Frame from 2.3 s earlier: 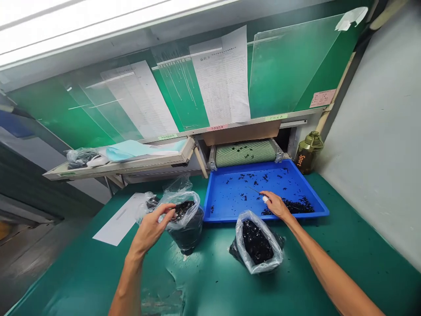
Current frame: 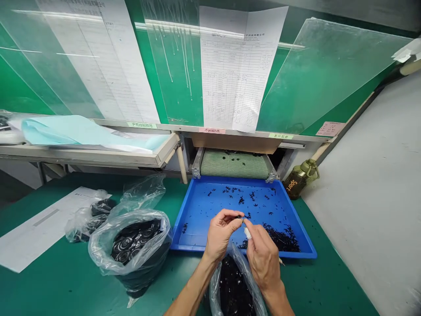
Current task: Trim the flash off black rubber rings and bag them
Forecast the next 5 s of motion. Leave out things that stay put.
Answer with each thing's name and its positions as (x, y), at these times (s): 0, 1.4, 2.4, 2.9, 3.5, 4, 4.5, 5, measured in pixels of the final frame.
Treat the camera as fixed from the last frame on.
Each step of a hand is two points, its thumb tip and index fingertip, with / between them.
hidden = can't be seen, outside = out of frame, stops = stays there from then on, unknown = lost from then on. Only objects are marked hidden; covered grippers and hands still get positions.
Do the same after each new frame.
slim trimming knife: (279, 259) hidden hidden (247, 223) (246, 228) hidden hidden hidden
black rubber ring: hidden (229, 164) (209, 204) (213, 206) (212, 207) hidden hidden hidden
black rubber ring: hidden hidden hidden hidden hidden hidden (239, 159) (237, 167)
left hand: (241, 221)/(237, 216) (208, 203)/(209, 201) (208, 205)/(210, 201) (215, 208)/(214, 204) (215, 208)/(216, 205) (214, 206)/(215, 205) (211, 204)/(212, 203) (210, 202)/(212, 201)
right hand: (252, 235)/(242, 219) (227, 168)/(225, 169) (229, 214)/(220, 207) (226, 214)/(216, 207) (226, 216)/(219, 210) (238, 200)/(233, 199) (243, 160)/(237, 160) (240, 172)/(236, 168)

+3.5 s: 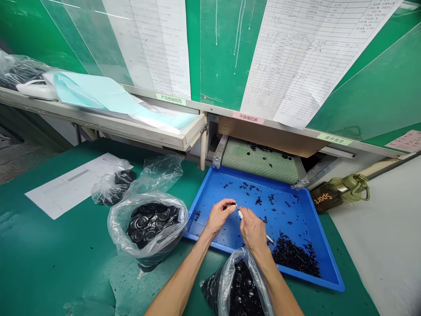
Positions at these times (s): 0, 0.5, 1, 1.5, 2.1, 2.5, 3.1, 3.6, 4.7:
black rubber ring: hidden hidden (267, 156) (264, 165) (231, 202) stops
left hand: (236, 207)/(236, 203) (233, 203)/(233, 202) (231, 201)/(231, 199) (230, 199)/(231, 197) (233, 204)/(233, 200) (232, 203)/(235, 200) (230, 200)/(231, 200) (230, 200)/(231, 199) (235, 206)/(230, 204)
right hand: (245, 217)/(237, 208) (260, 202)/(253, 199) (272, 159)/(265, 157) (267, 171)/(262, 166) (238, 202)/(232, 201) (248, 216)/(240, 202) (245, 215)/(237, 207) (245, 217)/(237, 208) (242, 215)/(235, 205)

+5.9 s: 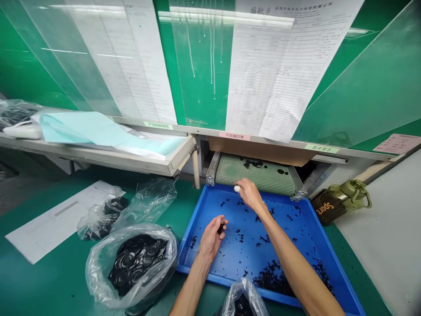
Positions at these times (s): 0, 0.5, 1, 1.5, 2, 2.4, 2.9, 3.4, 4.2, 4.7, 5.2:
slim trimming knife: hidden hidden (267, 262) (265, 262) hidden hidden hidden hidden (264, 269) (265, 268) (233, 229)
black rubber ring: (236, 185) (230, 226) (230, 226) (228, 226) hidden hidden hidden hidden hidden hidden hidden
black rubber ring: hidden hidden (282, 173) (282, 173) (282, 173) (282, 173) (251, 204) (230, 227) stops
left hand: (221, 218)/(224, 217) (229, 227)/(231, 221) (229, 227)/(230, 221) (233, 229)/(231, 223) (227, 224)/(228, 222) (219, 219)/(221, 221) (226, 220)/(229, 220) (230, 227)/(231, 224) (231, 226)/(229, 226) (233, 231)/(231, 225) (234, 228)/(231, 225)
right hand: (242, 188)/(234, 185) (241, 233)/(232, 224) (241, 237)/(234, 226) (239, 237)/(232, 228) (266, 219)/(260, 218) (290, 177)/(286, 174) (258, 207)/(250, 205) (245, 239)/(235, 225) (242, 242)/(234, 233) (241, 239)/(236, 233) (239, 236)/(231, 239)

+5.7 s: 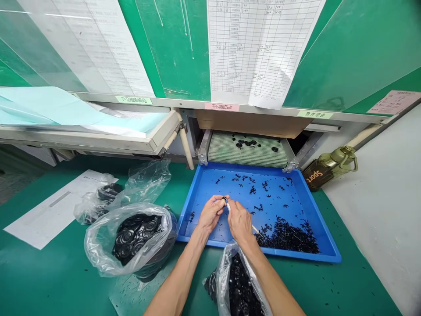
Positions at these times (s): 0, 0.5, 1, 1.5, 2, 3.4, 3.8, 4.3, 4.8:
slim trimming knife: (253, 228) (227, 202) hidden hidden hidden hidden hidden (260, 223) (230, 200)
black rubber ring: (224, 199) (225, 200) (229, 201) (235, 207) hidden hidden hidden hidden hidden
left hand: (226, 201)/(223, 198) (228, 201)/(225, 201) (229, 201)/(227, 198) (236, 210)/(238, 209) (217, 192)/(220, 195) (221, 197)/(224, 195) (223, 198)/(224, 195) (227, 201)/(226, 196) (227, 200)/(225, 197)
right hand: (232, 207)/(227, 202) (235, 206)/(229, 209) (237, 201)/(231, 199) (241, 205)/(237, 209) (264, 171)/(258, 172) (237, 206)/(228, 201) (237, 207)/(228, 201) (237, 207)/(229, 201) (236, 206)/(229, 211)

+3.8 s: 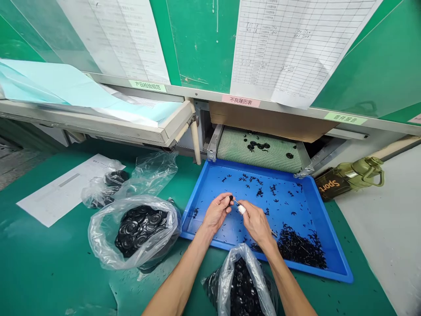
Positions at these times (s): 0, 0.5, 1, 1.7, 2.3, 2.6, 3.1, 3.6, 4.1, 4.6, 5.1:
slim trimming knife: hidden (268, 230) (237, 201) (281, 171) (264, 199) (253, 217) (258, 227) hidden hidden hidden hidden
black rubber ring: hidden hidden (251, 148) (252, 146) (241, 155) (232, 196) (240, 203) (237, 207) (232, 200) (233, 202) (233, 198)
left hand: (230, 198)/(232, 195) (235, 203)/(233, 197) (235, 201)/(232, 197) (231, 195)/(229, 200) (221, 192)/(227, 198) (227, 195)/(232, 198) (227, 196)/(232, 195) (229, 197)/(231, 195) (229, 197)/(232, 196) (230, 198)/(231, 199) (232, 200)/(229, 196)
right hand: (244, 210)/(235, 202) (244, 210)/(236, 202) (243, 208)/(235, 213) (261, 150)/(255, 151) (243, 158)/(240, 159) (234, 196)/(235, 195) (243, 203)/(242, 201) (239, 209)/(236, 207) (239, 207)/(230, 204) (240, 207)/(231, 201) (244, 212)/(237, 210)

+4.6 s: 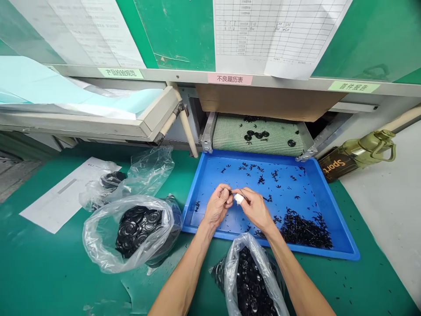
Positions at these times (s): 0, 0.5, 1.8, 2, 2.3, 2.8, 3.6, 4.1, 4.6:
slim trimming knife: hidden hidden hidden hidden hidden hidden hidden (242, 196) (276, 216)
left hand: (228, 190)/(230, 190) (230, 191)/(228, 187) (233, 192)/(231, 189) (234, 191)/(234, 187) (236, 192)/(239, 193) (238, 195)/(239, 188) (232, 190)/(233, 186) (236, 194)/(233, 189) (238, 196)/(234, 191)
right hand: (240, 197)/(230, 192) (245, 202)/(238, 200) (243, 195)/(239, 189) (242, 198)/(237, 191) (245, 198)/(236, 192) (246, 196)/(239, 189) (250, 209)/(248, 215) (251, 204)/(238, 193) (246, 200)/(237, 192)

